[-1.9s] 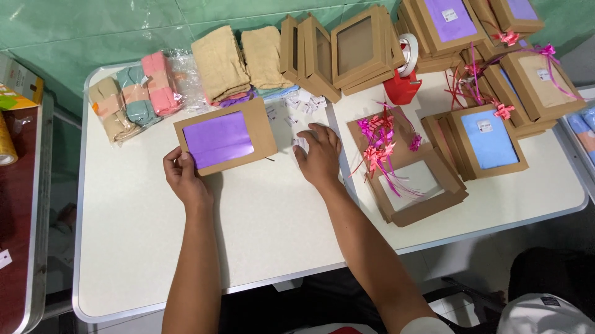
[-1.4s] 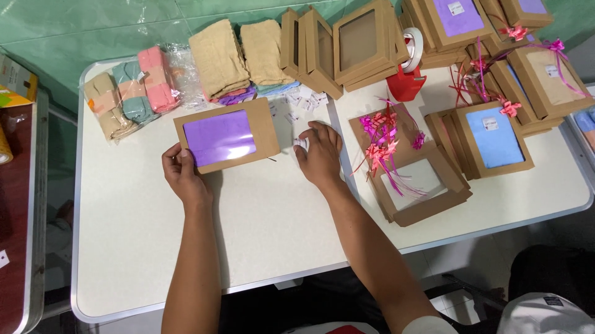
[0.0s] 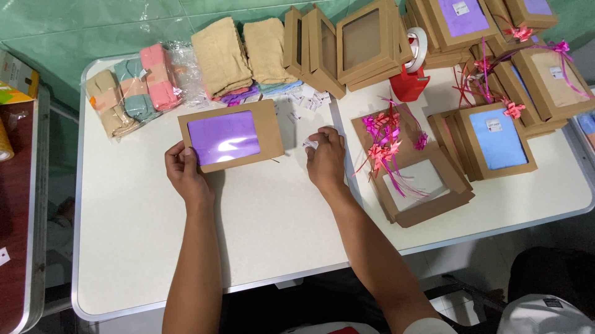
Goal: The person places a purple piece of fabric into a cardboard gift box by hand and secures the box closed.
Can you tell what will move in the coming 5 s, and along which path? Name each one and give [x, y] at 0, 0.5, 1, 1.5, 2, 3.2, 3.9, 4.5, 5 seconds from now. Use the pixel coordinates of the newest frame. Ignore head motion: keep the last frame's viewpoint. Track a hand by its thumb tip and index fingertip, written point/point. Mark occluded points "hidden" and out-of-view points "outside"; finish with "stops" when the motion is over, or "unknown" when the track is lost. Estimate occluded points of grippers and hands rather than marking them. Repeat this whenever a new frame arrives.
cardboard window box with purple fabric: [229, 136] [230, 137] [230, 137] [230, 137] [231, 139] [252, 151] [256, 152] [256, 153] [253, 165]
small white paper label: [310, 144] [311, 145] [309, 146] [305, 146] [307, 150] hidden hidden [277, 150] [271, 162]
left hand: [187, 150]/[184, 143] [186, 149]/[184, 143] [187, 150]/[185, 144] [187, 149]/[185, 142] [189, 150]/[186, 143] [205, 150]/[207, 140] [209, 149]/[211, 140] [213, 151]/[212, 144] [254, 161]/[208, 152]
right hand: [310, 148]/[312, 140] [311, 150]/[312, 141] [311, 151]/[309, 145] [307, 152]/[308, 139] [301, 152]/[302, 148] [285, 160]/[282, 150] [283, 162]/[289, 158] [290, 160]/[293, 163] [282, 168]/[285, 167]

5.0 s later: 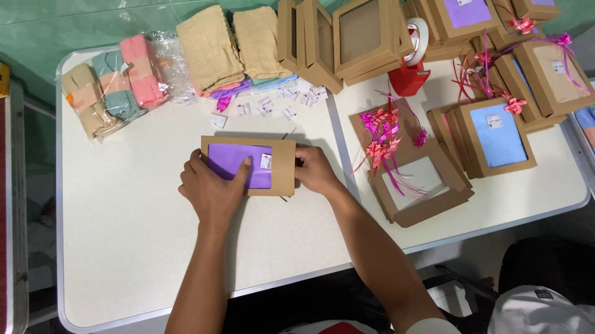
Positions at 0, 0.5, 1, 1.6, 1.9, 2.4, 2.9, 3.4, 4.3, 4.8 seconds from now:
left hand: [248, 162]/[199, 153] [216, 160]/[198, 157] [192, 162]/[193, 149] [188, 157]/[198, 162] [192, 158]/[199, 162] [193, 159]/[195, 160] [187, 161]/[197, 159] stops

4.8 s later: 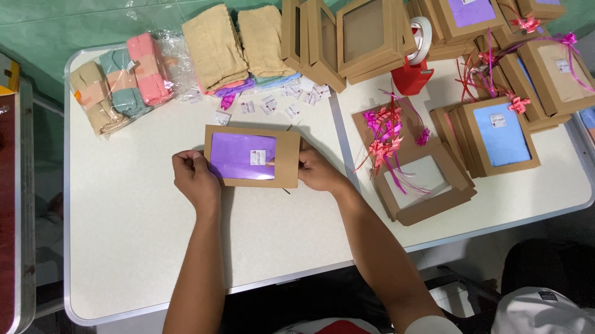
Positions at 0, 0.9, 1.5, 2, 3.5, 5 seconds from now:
left hand: [193, 159]/[197, 157] [209, 155]/[200, 145] [208, 156]/[204, 146] [211, 157]/[206, 147] [212, 156]/[206, 147] [207, 158]/[201, 146]
right hand: [273, 163]/[275, 171] [278, 158]/[277, 160] [284, 168]/[279, 179] [282, 175]/[265, 172] [281, 180]/[265, 164] [287, 179]/[261, 153]

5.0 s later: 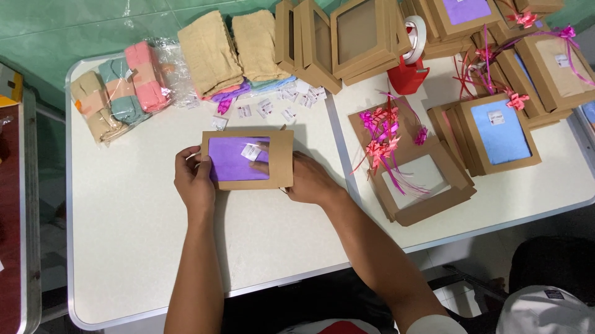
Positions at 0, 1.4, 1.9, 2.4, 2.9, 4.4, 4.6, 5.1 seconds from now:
right hand: [283, 181]/[257, 156] [280, 176]/[256, 162] [278, 175]/[257, 161] [276, 175]/[257, 163] [279, 171]/[262, 173] [274, 175]/[258, 160] [274, 174]/[258, 161] [289, 166]/[284, 172]

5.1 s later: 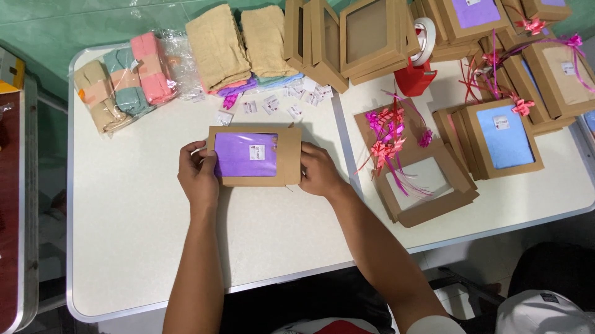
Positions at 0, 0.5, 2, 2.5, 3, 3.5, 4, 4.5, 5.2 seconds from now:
cardboard window box with purple fabric: [253, 156] [252, 155] [276, 140] [261, 163] [264, 165] [270, 183] [266, 155] [249, 162] [250, 170]
small white paper label: [257, 152] [255, 150] [273, 131] [256, 157] [261, 160] [268, 178] [273, 147] [252, 155] [257, 163]
left hand: [210, 155]/[204, 144] [209, 155]/[203, 144] [240, 163]/[240, 165] [252, 163]/[223, 140] [255, 163]/[224, 138] [257, 173]/[249, 143] [231, 178]/[225, 132] [198, 150]/[211, 132] [202, 150]/[219, 133]
right hand: [293, 163]/[289, 169] [294, 159]/[283, 153] [300, 142]/[316, 115] [285, 162]/[302, 116] [283, 158]/[303, 121] [289, 152]/[294, 148] [308, 131]/[311, 139] [294, 162]/[285, 159] [279, 180]/[265, 170]

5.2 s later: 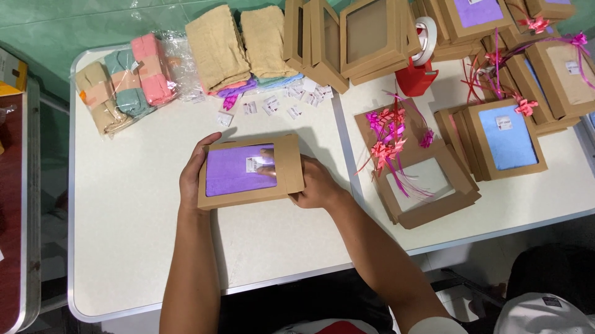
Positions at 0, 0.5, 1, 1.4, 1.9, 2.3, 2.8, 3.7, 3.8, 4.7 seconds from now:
cardboard window box with purple fabric: [248, 171] [249, 171] [248, 171] [249, 172] [242, 160] [247, 136] [265, 161] [268, 182] stops
small white paper label: [254, 164] [254, 166] [255, 166] [255, 166] [246, 153] [250, 127] [263, 155] [266, 176] stops
left hand: [201, 151]/[217, 134] [201, 152]/[217, 135] [203, 152]/[218, 135] [201, 152]/[216, 135] [193, 152]/[206, 134] [223, 157]/[208, 136] [238, 159]/[232, 139] [242, 155]/[244, 149] [239, 156]/[241, 150] [240, 157]/[234, 137]
right hand: [277, 182]/[262, 171] [279, 185]/[262, 170] [282, 185]/[260, 177] [283, 184]/[260, 177] [291, 161]/[279, 157] [289, 152]/[305, 122] [285, 153]/[298, 117] [290, 147]/[288, 126] [286, 149]/[284, 131] [281, 152]/[283, 138]

